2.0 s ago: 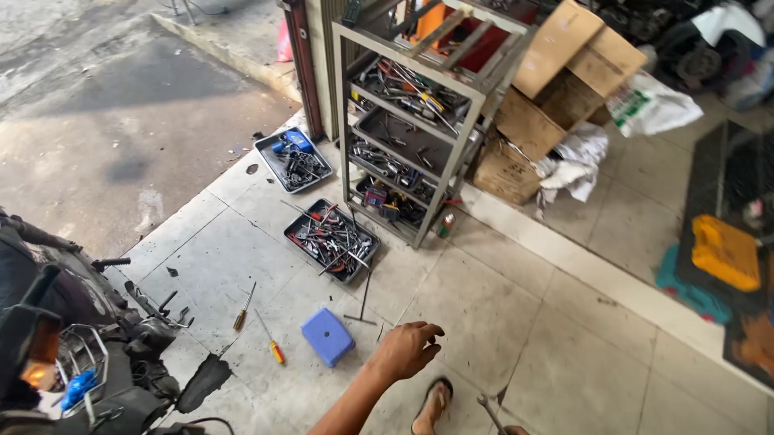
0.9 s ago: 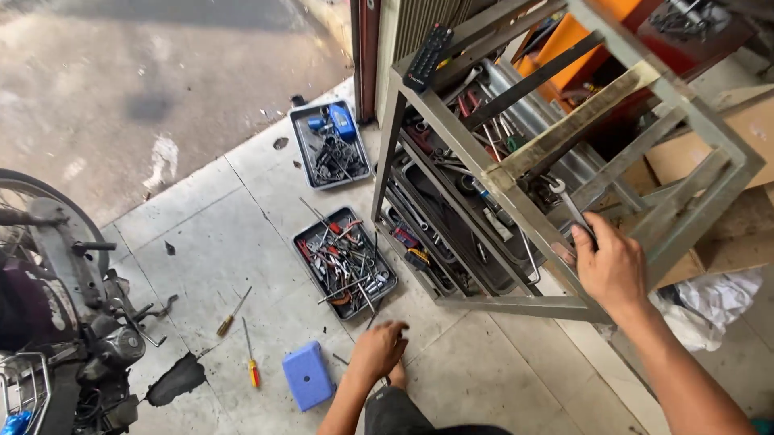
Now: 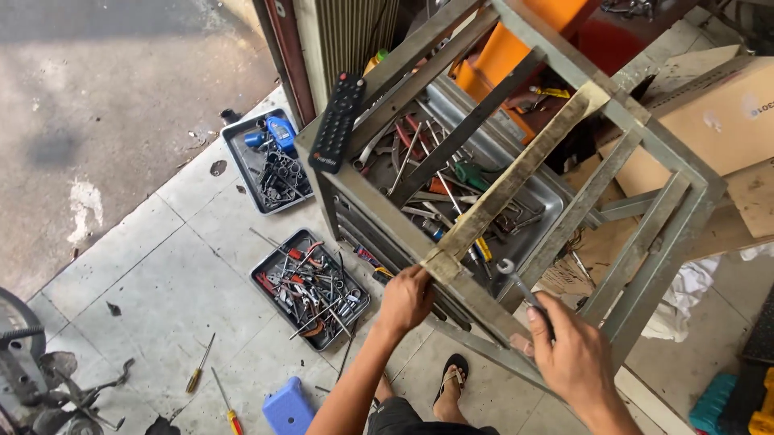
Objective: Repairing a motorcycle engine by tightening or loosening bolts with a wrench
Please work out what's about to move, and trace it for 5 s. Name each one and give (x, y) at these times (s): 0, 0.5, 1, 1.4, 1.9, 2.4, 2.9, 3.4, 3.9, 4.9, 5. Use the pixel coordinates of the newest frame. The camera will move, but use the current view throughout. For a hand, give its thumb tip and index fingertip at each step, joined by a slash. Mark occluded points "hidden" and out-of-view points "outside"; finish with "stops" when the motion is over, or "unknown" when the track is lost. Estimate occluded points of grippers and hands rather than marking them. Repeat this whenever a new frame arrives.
silver combination wrench: (527, 294) (535, 282) (531, 97) (522, 106) (542, 104) (543, 101) (550, 100) (542, 102) (542, 101) (407, 307) (397, 323)
hex key set in green holder: (472, 176) (472, 176) (472, 176) (472, 176) (472, 176) (472, 176) (445, 196) (451, 201) (460, 206) (477, 217) hidden
left hand: (429, 288)/(432, 274) (450, 237)/(442, 223) (454, 231)/(439, 235) (448, 225)/(441, 234) (452, 238)/(450, 236) (506, 221)/(510, 212) (485, 220)/(481, 210) (496, 224)/(485, 218) (514, 247)/(511, 231) (337, 402)/(336, 394) (313, 420)/(311, 410)
right hand: (534, 314)/(538, 296) (539, 304)/(540, 288) (527, 116)/(525, 111) (524, 118)/(522, 119) (548, 115)/(543, 117) (549, 113)/(545, 114) stops

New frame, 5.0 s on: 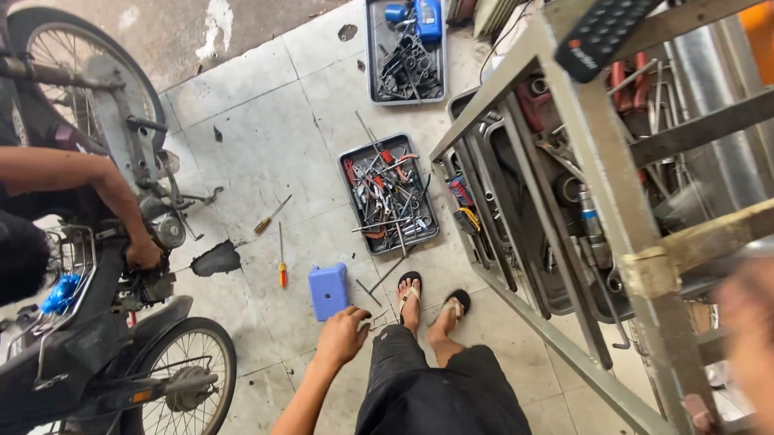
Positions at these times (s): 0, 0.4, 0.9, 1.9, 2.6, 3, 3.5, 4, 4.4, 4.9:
silver combination wrench: (503, 289) (428, 318) (406, 271) (371, 240) (398, 257) (397, 257) (385, 237) (373, 216) (366, 212) (363, 211)
left hand: (366, 326)/(367, 316) (390, 314)/(388, 300) (395, 254)/(404, 262) (374, 236)/(379, 240) (397, 257)/(400, 257) (397, 259)/(400, 258) (394, 231)/(395, 229) (372, 215)/(375, 218) (369, 210)/(371, 213) (365, 209)/(368, 211)
right hand: (733, 292)/(735, 275) (436, 337)/(432, 330) (424, 300)/(418, 285) (471, 201)/(478, 193) (505, 221)/(508, 216) (505, 217)/(507, 216) (487, 217)/(496, 216) (386, 216)/(393, 212) (394, 209)/(401, 205) (382, 214)/(400, 200)

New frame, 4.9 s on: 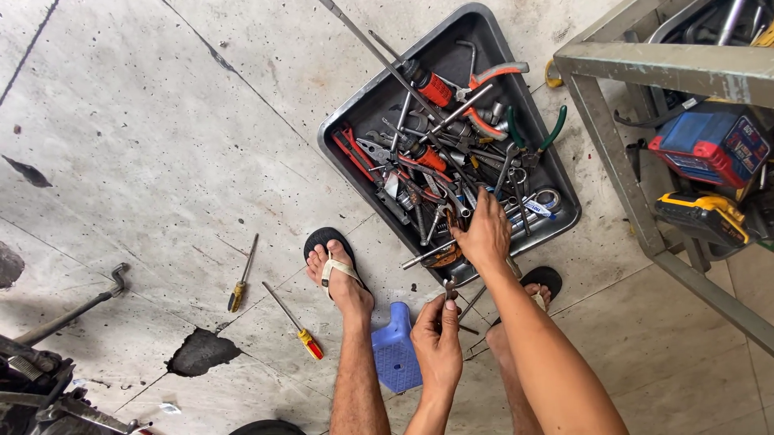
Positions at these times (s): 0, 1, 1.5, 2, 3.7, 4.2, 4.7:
silver combination wrench: (445, 306) (468, 307) (471, 306) (459, 306) hidden hidden outside
left hand: (453, 305)/(456, 296) (479, 308)/(480, 300) (481, 307)/(482, 299) (470, 307)/(471, 297) outside outside outside
right hand: (454, 230)/(487, 187) (433, 241)/(441, 217) (434, 232)/(453, 211) (453, 203)/(473, 180) outside unknown

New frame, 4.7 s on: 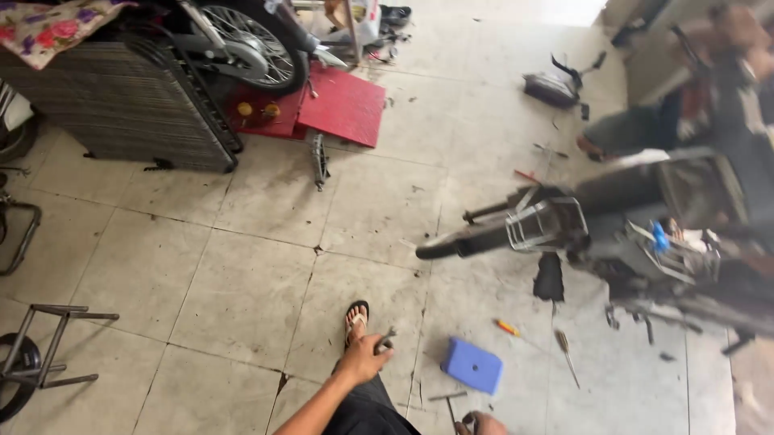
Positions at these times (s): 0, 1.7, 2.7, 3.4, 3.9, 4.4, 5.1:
silver combination wrench: (382, 342) outside hidden hidden outside outside outside
left hand: (389, 353)/(386, 352) outside unknown
right hand: (456, 426)/(467, 423) outside unknown

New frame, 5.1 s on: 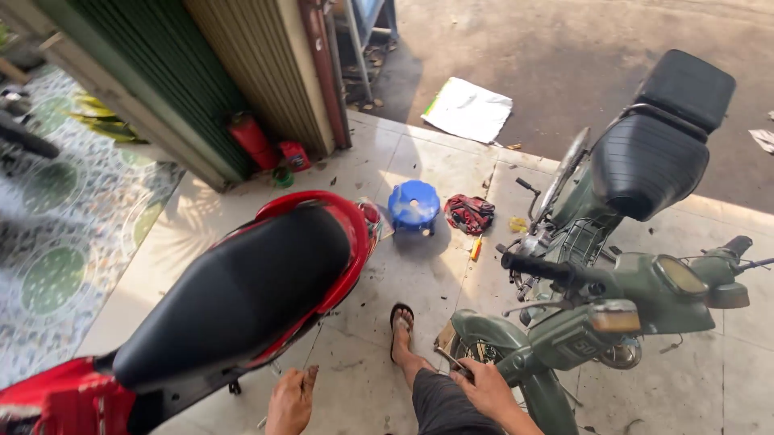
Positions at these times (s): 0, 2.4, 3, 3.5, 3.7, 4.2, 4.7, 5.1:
silver combination wrench: (307, 381) (503, 223) (503, 232) (502, 239) (502, 242) (516, 255) (519, 270) (515, 280)
L-shaped hex key: (451, 360) (506, 255) (513, 241) (483, 293) hidden hidden hidden hidden
left hand: (316, 372)/(315, 379) (503, 223)/(501, 222) unknown
right hand: (455, 377)/(457, 369) (495, 263)/(487, 267) (508, 252)/(508, 256) (474, 303)/(469, 308) (465, 278)/(461, 283) (510, 266)/(509, 261) (516, 265)/(520, 262) (517, 274)/(515, 277)

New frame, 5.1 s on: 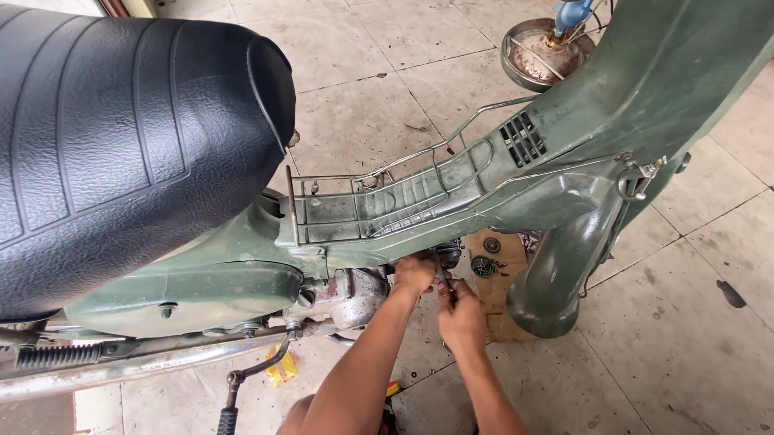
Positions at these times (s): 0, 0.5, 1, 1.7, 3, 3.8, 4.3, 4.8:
silver combination wrench: (445, 285) (451, 281) (451, 280) (474, 269) (464, 264) (452, 288) (439, 294) (452, 277)
left hand: (436, 261)/(433, 263) (442, 259)/(434, 264) (435, 260)/(431, 267) (456, 256)/(458, 259) (444, 251)/(454, 259) (444, 251)/(443, 270) (444, 253)/(444, 268) (440, 257)/(438, 266)
right hand: (442, 286)/(443, 289) (446, 281)/(447, 281) (444, 278)/(443, 283) (481, 280)/(471, 274) (459, 260)/(474, 265) (449, 271)/(451, 295) (437, 276)/(429, 291) (453, 271)/(445, 282)

